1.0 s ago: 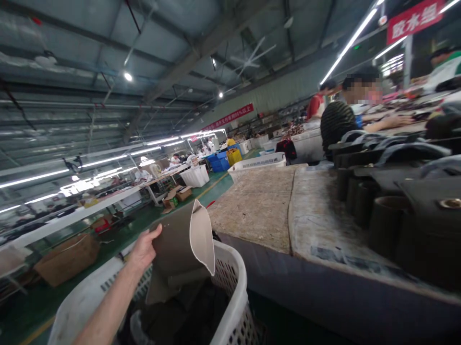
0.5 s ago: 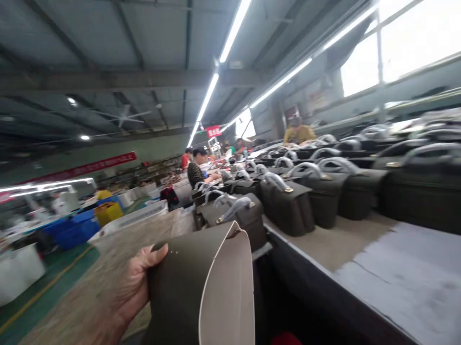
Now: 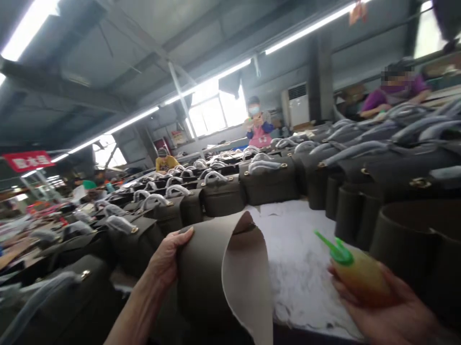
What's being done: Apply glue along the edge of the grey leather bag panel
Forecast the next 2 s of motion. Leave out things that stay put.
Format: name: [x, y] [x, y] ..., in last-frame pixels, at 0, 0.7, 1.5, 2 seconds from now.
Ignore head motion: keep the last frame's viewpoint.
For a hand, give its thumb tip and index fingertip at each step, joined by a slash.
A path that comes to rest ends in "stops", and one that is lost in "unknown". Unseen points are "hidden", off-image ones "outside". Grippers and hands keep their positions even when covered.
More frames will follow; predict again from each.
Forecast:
grey leather bag panel: [220, 275] [234, 260] [234, 265] [233, 267]
glue bottle with green nozzle: [359, 274] [316, 244] [299, 242] [308, 263]
left hand: [195, 232]/[199, 230] [225, 246]/[226, 250] stops
right hand: [378, 257]/[360, 266] [308, 237]/[322, 228] [291, 237]/[301, 226] [301, 260]/[307, 245]

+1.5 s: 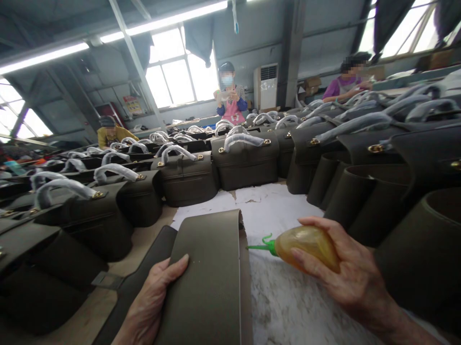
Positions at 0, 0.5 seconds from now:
glue bottle with green nozzle: [304, 249] [323, 286]
right hand: [294, 243]/[302, 224] [313, 284]/[314, 253]

